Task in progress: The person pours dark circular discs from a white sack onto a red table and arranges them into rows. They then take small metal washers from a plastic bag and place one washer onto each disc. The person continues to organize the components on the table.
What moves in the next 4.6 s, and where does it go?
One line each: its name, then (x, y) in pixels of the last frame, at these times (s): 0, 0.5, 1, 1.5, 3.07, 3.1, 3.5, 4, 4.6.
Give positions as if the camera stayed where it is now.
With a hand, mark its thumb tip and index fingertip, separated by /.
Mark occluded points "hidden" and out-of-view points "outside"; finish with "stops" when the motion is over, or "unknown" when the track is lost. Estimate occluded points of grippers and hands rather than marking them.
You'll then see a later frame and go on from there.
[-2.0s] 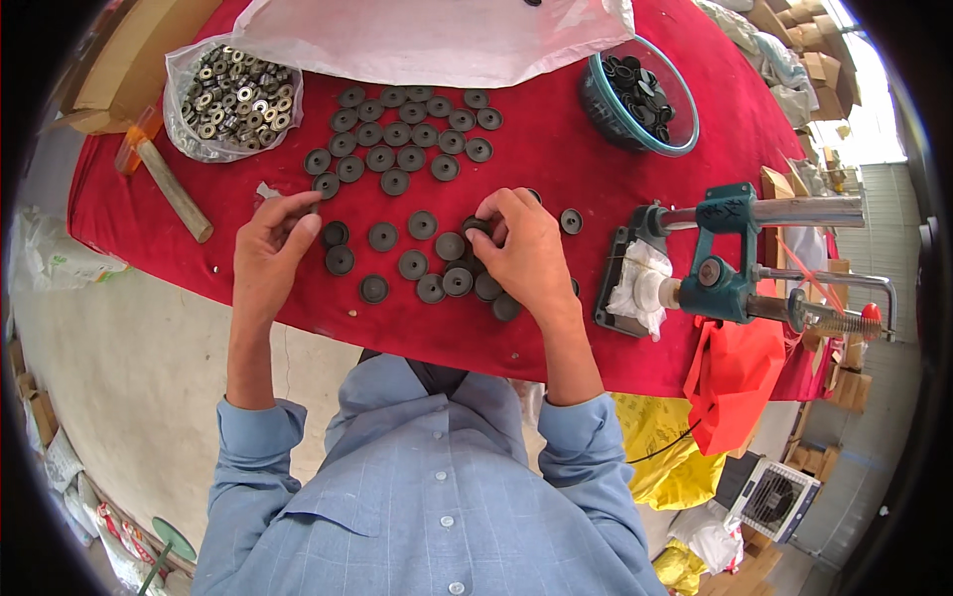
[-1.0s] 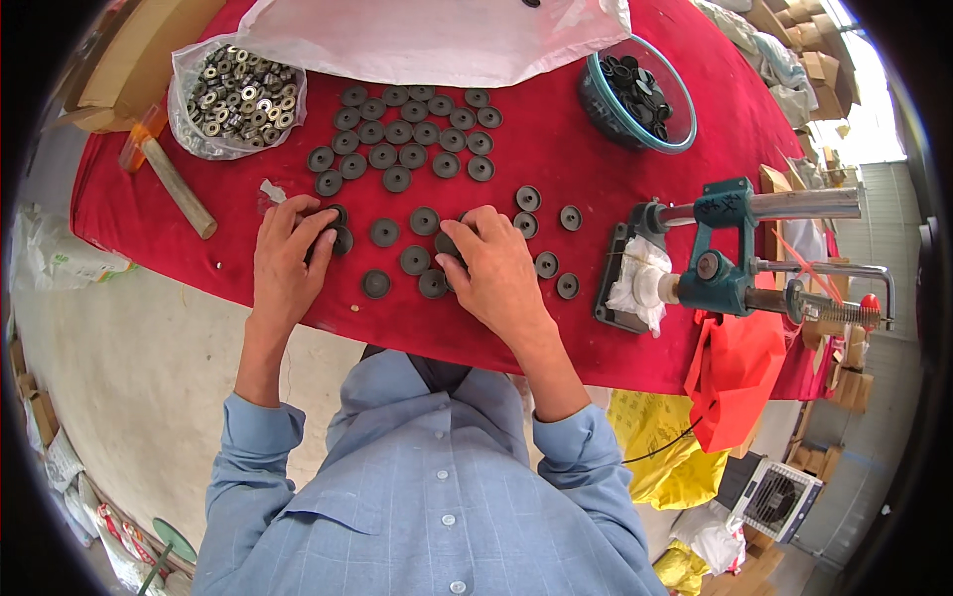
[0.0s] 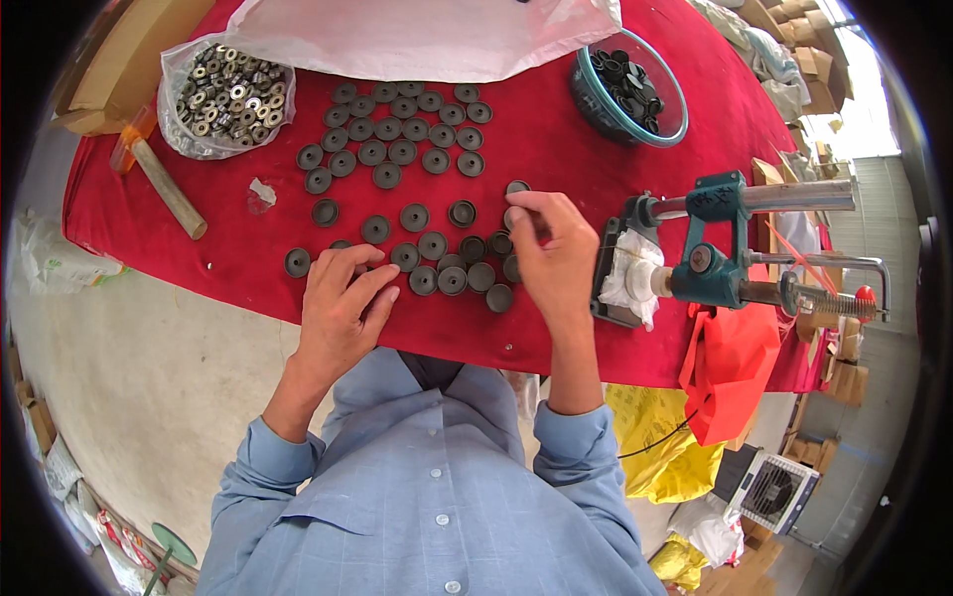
small stack of dark discs: hidden hidden hidden (458, 313) (379, 288) (374, 299) (385, 302) (393, 314) (405, 298)
stack of dark discs: hidden hidden hidden (530, 311) (521, 312) (521, 312) (522, 317) (496, 307) (575, 285)
left hand: (386, 293)/(391, 272) (412, 291)/(421, 265) (445, 306)/(449, 273) (450, 321)/(454, 298) (379, 306)/(393, 285) (370, 316)/(383, 297) (394, 318)/(407, 300) (392, 333)/(386, 303) (404, 315)/(405, 295)
right hand: (514, 214)/(515, 201) (473, 243)/(474, 225) (475, 295)/(482, 263) (529, 314)/(544, 296) (521, 331)/(544, 305) (517, 330)/(541, 305) (502, 323)/(521, 294) (483, 309)/(497, 288) (548, 273)/(551, 259)

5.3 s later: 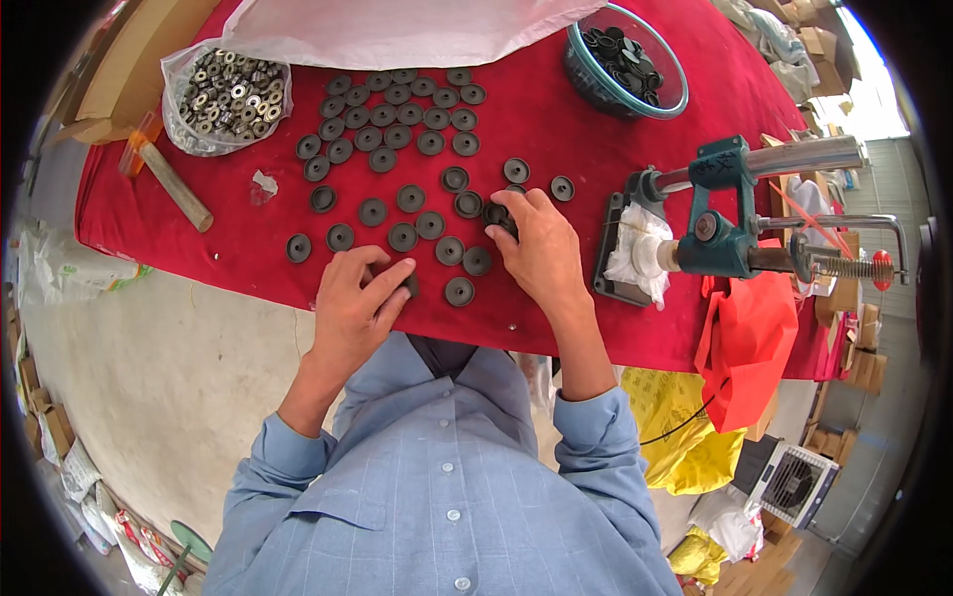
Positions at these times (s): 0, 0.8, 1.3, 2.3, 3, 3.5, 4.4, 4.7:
dark round disc: (322, 198) (322, 198) (322, 198) (300, 199) hidden hidden hidden hidden
small stack of dark discs: (404, 285) (360, 262) (362, 270) (292, 203) (274, 246) (291, 180) hidden hidden
stack of dark discs: (502, 219) (477, 207) (466, 209) (454, 182) (446, 179) (682, 54) hidden hidden
left hand: (399, 294)/(408, 264) (358, 279)/(350, 255) (357, 284)/(347, 265) (296, 202)/(290, 184) (289, 253)/(276, 225) (300, 192)/(316, 155) (644, 112)/(650, 63) (378, 141)/(365, 96)
right hand: (492, 233)/(500, 201) (466, 213)/(476, 185) (458, 213)/(462, 189) (444, 191)/(448, 167) (441, 188)/(446, 169) (655, 31)/(670, 27) (577, 237)/(602, 204) (508, 212)/(544, 172)

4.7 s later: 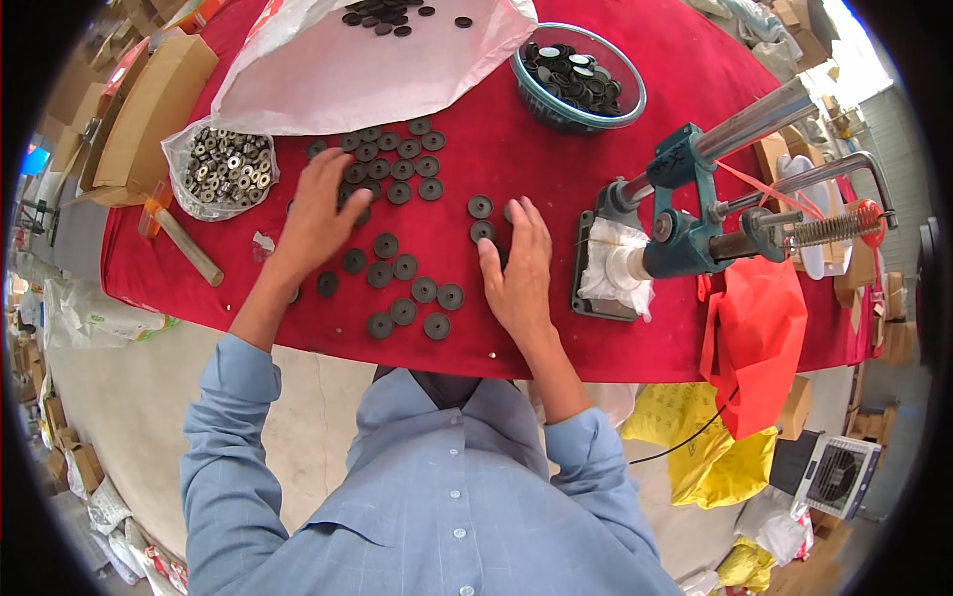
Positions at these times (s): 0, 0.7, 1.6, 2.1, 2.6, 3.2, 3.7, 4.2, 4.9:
group of dark discs: (372, 164) (405, 187) (415, 231) (418, 227) stops
left hand: (361, 195)/(345, 156) (392, 171)/(386, 126) (374, 305)/(325, 242) (337, 255)/(304, 209) (354, 267)/(327, 215) (385, 304)/(370, 277) (367, 302)/(355, 284) (371, 297)/(367, 291) (368, 297)/(365, 292)
right hand: (485, 246)/(514, 204) (403, 145)/(401, 116) (425, 336)/(459, 266) (461, 310)/(496, 257) (476, 314)/(505, 267) (458, 314)/(489, 269) (479, 308)/(499, 270) (498, 312)/(508, 287) (499, 310)/(501, 295)

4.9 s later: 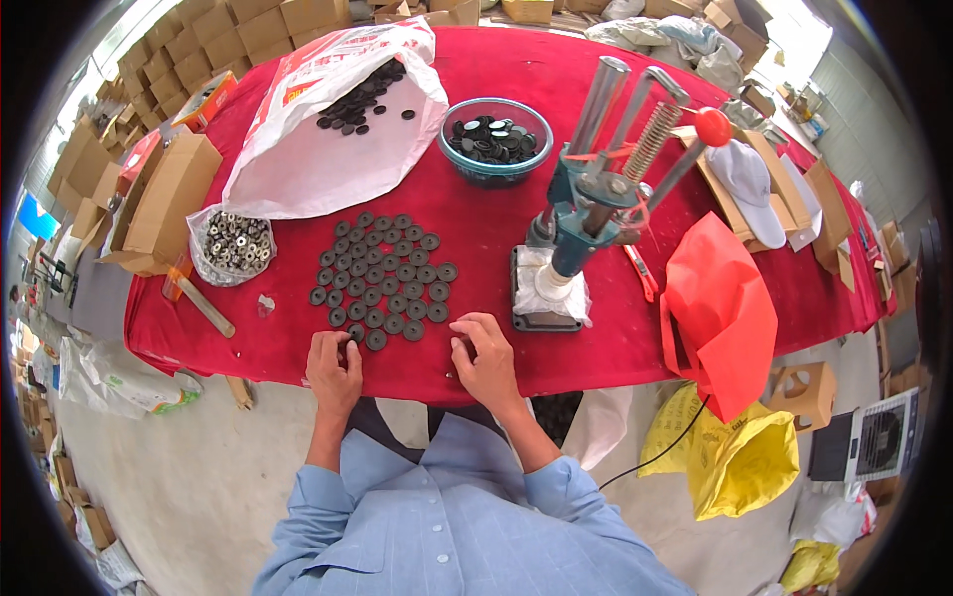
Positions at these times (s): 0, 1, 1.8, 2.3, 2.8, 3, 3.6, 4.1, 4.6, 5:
handful of metal washers: hidden hidden hidden hidden hidden hidden hidden hidden (247, 225) (288, 226)
left hand: (350, 344)/(346, 339) (361, 355)/(357, 348) (381, 245)/(381, 212) (402, 268)/(407, 224) (267, 248)/(260, 241) (253, 240)/(229, 233) (262, 219)/(238, 211) (263, 227)/(250, 218) (253, 215)/(246, 213) (276, 200)/(289, 203)
right hand: (456, 342)/(456, 328) (470, 340)/(464, 329) (459, 349)/(457, 337) (454, 349)/(453, 338) (464, 348)/(461, 337) (463, 349)/(460, 339) (461, 351)/(458, 340) (459, 351)/(457, 338) (463, 345)/(458, 334) (375, 273)/(374, 256)

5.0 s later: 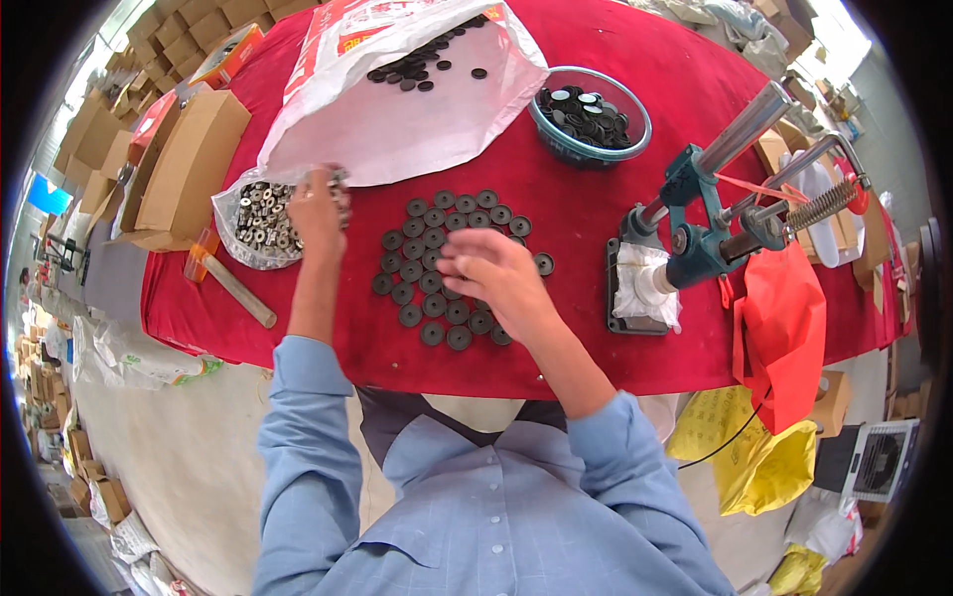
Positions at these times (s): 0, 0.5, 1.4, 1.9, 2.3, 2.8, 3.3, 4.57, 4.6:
handful of metal washers: (337, 195) (456, 200) (474, 235) (463, 238) stops
handful of metal washers: hidden hidden hidden hidden hidden hidden (297, 207) (461, 267) (466, 269)
left hand: (323, 166)/(338, 169) (441, 166)/(457, 174) (458, 204)/(476, 184) (370, 189)/(380, 182) (300, 207)/(267, 190) (309, 205)/(283, 193) (303, 197)/(295, 192) (397, 231)/(414, 227) (396, 231)/(413, 225)
right hand: (459, 261)/(452, 239) (451, 219)/(441, 192) (508, 213)/(502, 194) (543, 224)/(534, 198) (561, 240)/(552, 228) (557, 243)/(547, 235) (560, 240)/(548, 235) (466, 270)/(462, 240) (470, 268)/(466, 239)

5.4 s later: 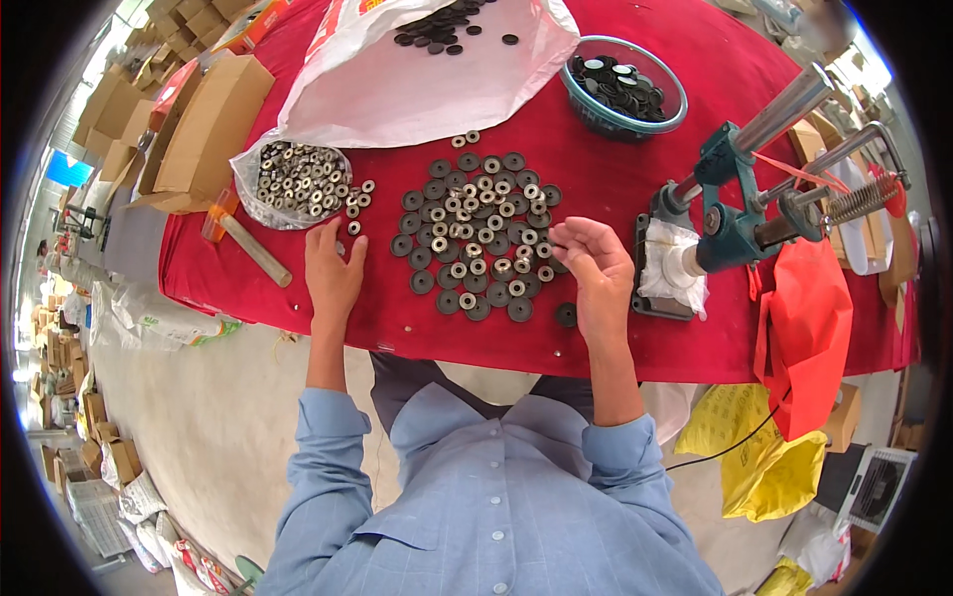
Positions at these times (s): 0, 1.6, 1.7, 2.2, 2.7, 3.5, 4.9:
left hand: (359, 239)/(338, 220) (393, 193)/(379, 193) (396, 195)/(384, 194) (399, 190)/(384, 192) (398, 189)/(384, 194) (459, 198)/(440, 200) (412, 312)/(409, 311)
right hand: (571, 247)/(566, 222) (463, 144)/(473, 131) (458, 147)/(465, 133) (462, 150)/(457, 139) (465, 150)/(454, 138) (511, 233)/(508, 216) (569, 332)/(567, 317)

